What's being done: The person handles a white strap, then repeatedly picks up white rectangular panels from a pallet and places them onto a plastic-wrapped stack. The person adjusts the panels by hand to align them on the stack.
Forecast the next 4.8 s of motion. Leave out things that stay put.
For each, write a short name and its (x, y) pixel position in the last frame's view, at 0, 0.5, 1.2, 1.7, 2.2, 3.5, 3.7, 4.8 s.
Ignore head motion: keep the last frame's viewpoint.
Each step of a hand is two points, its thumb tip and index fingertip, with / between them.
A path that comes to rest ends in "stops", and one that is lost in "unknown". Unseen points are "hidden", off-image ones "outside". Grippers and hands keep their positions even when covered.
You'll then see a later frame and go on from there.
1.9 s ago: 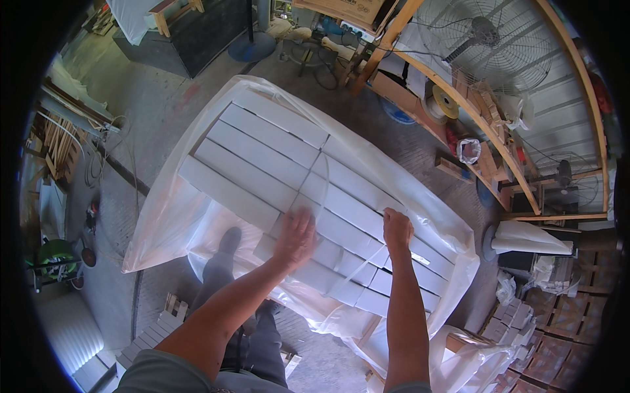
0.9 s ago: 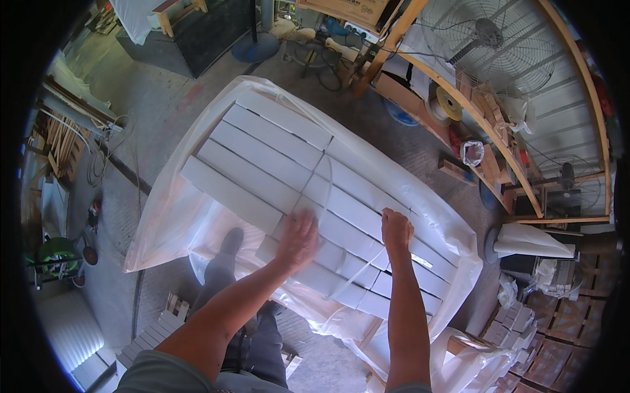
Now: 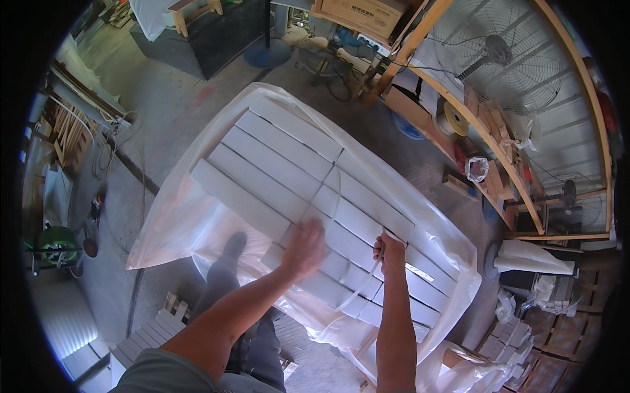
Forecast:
white strap: (375, 266) (366, 263) (342, 197) (369, 257) (368, 265) (346, 248) (347, 241) (336, 257)
left hand: (322, 244)/(323, 227) (322, 244)/(322, 227) (324, 244)/(323, 228) (331, 249)/(324, 233) (330, 248)/(324, 234) (322, 244)/(326, 232) (321, 243)/(326, 231) (303, 239)/(304, 226)
right hand: (383, 232)/(379, 239) (382, 234)/(375, 240) (342, 202)/(342, 210) (385, 225)/(382, 235) (386, 227)/(384, 235) (355, 241)/(344, 246) (360, 225)/(351, 228) (296, 371)/(296, 370)

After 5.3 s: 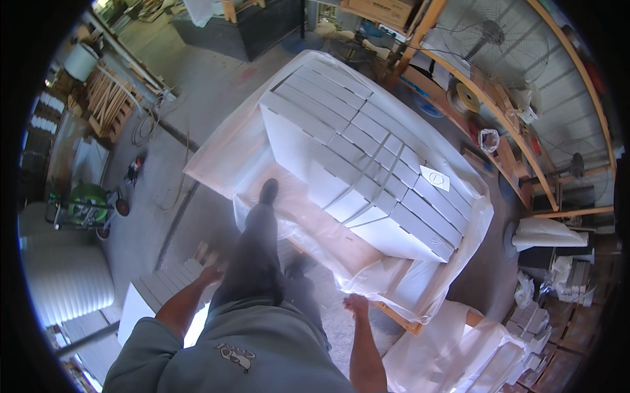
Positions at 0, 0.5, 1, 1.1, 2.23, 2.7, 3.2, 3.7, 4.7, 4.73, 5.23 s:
flat white rectangular box: (197, 324) (197, 324) (197, 324) (197, 324) (197, 324) (197, 324) (213, 353) (231, 332) (245, 339) (245, 340) (254, 348)
left hand: (223, 272)/(220, 271) (229, 271)/(227, 275) (224, 280)/(226, 284) (222, 283)/(225, 286) (289, 370)/(296, 369) (265, 378)/(272, 377) (229, 370)/(232, 372) (216, 365)/(222, 368) (238, 371)/(250, 369) (239, 372)/(252, 370) (248, 369)/(259, 373)
right hand: (347, 297)/(346, 300) (345, 286)/(343, 289) (326, 276)/(327, 278) (319, 273)/(321, 275) (297, 266)/(304, 269) (271, 293)/(280, 293) (248, 306)/(258, 297) (248, 305)/(260, 302) (248, 297)/(258, 295) (248, 298)/(259, 296) (282, 292)/(296, 285)

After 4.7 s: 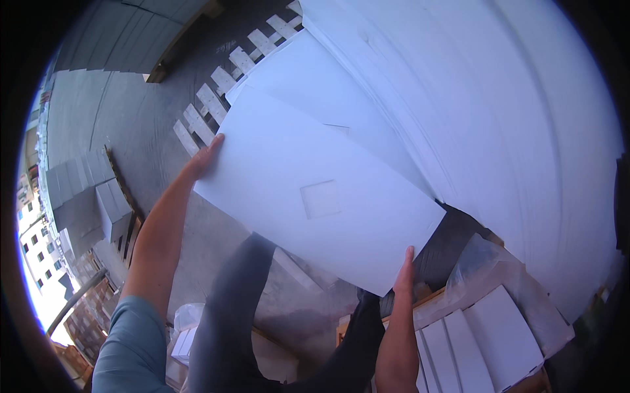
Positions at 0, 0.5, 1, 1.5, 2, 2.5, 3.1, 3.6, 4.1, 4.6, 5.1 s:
flat white rectangular box: (319, 196) (321, 269) (368, 349) (416, 359) (468, 329) (492, 289) (497, 313) (496, 347) (459, 348) (453, 339) (462, 340)
left hand: (220, 134)/(221, 151) (237, 190)/(224, 202) (315, 269)/(296, 270) (468, 302)/(441, 286) (520, 250)/(503, 238) (558, 219)/(543, 197) (558, 259)/(540, 251) (516, 354)/(508, 348) (504, 343)/(493, 339) (493, 348)/(483, 344) (503, 332)/(493, 333)
right hand: (412, 248)/(398, 247) (405, 310)/(398, 312) (410, 380)/(397, 381) (400, 385)/(389, 380) (426, 371)/(411, 366) (458, 319)/(445, 314) (460, 349)/(450, 345) (467, 363)/(466, 350) (414, 358)/(413, 344) (404, 345)/(399, 330) (417, 353)/(406, 341)

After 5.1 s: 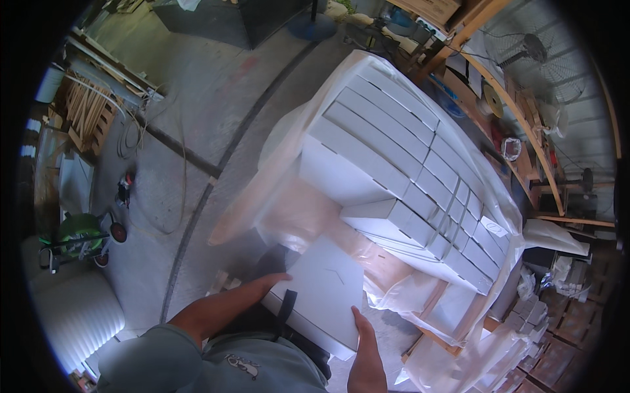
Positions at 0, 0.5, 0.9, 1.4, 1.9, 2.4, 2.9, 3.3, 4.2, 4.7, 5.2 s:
flat white rectangular box: (323, 290) (296, 266) (304, 245) (296, 243) (301, 232) (321, 209) (339, 191) (331, 173) stops
left hand: (291, 277)/(297, 285) (254, 264)/(262, 270) (263, 245)/(269, 252) (235, 253)/(244, 257) (245, 242)/(252, 244) (278, 187)/(282, 203) (303, 147)/(309, 175) (303, 179)/(301, 189) (261, 310)/(261, 313) (262, 331)/(267, 333) (307, 366)/(313, 365)
right hand: (354, 306)/(349, 311) (332, 276)/(329, 283) (337, 257)/(333, 265) (332, 253)/(325, 261) (336, 272)/(325, 269) (348, 243)/(352, 236) (382, 202)/(365, 208) (351, 258)/(346, 258) (389, 306)/(386, 307) (365, 304)/(365, 306) (361, 295)/(364, 293)

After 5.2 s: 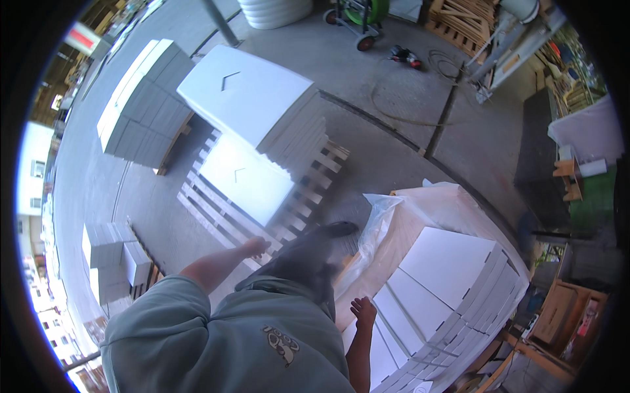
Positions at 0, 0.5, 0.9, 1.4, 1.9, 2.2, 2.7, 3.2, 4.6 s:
flat white rectangular box: (245, 178) (245, 178) (245, 178) (245, 178) (243, 178) (246, 179) (243, 190) (245, 194) (293, 266)
left hand: (271, 244)/(266, 249) (227, 278)/(226, 284) (205, 258)/(205, 266) (201, 211)/(201, 217) (204, 171)/(201, 174) (211, 162)/(207, 167) (206, 185)/(203, 192) (206, 185)/(208, 196) (242, 236)/(233, 244)
right hand: (365, 299)/(360, 300) (346, 308)/(344, 311) (329, 270)/(329, 275) (285, 237)/(287, 246) (287, 211)/(293, 220) (287, 210)/(292, 219) (293, 212)/(296, 219) (296, 212)/(297, 221) (345, 294)/(343, 306)

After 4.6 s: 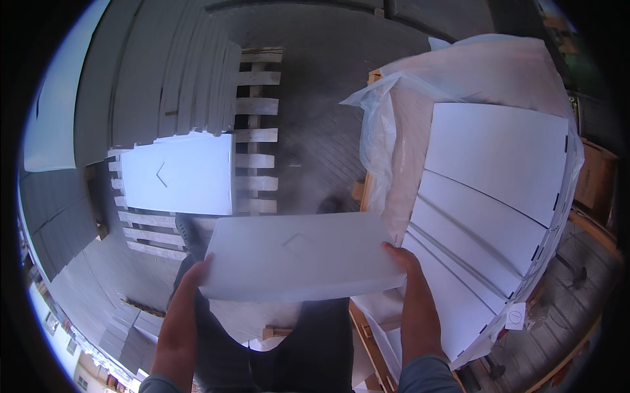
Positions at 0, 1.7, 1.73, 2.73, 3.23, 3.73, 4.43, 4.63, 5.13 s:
flat white rectangular box: (298, 253) (418, 285) (420, 287) (385, 299) (390, 304) (403, 314) (416, 315) (438, 328) (461, 335)
left hand: (211, 254)/(210, 267) (388, 210)/(368, 237) (399, 217)/(377, 239) (396, 288)/(377, 289) (401, 287)/(384, 288) (420, 296)/(401, 290) (418, 290)/(404, 291) (423, 296)/(410, 296) (449, 291)/(435, 296)
right hand: (384, 244)/(386, 256) (410, 316)/(393, 307) (411, 320)/(394, 310) (360, 322)/(342, 316) (368, 323)/(353, 317) (375, 333)/(358, 327) (386, 346)/(371, 346) (413, 364)/(416, 364) (454, 351)/(459, 358)

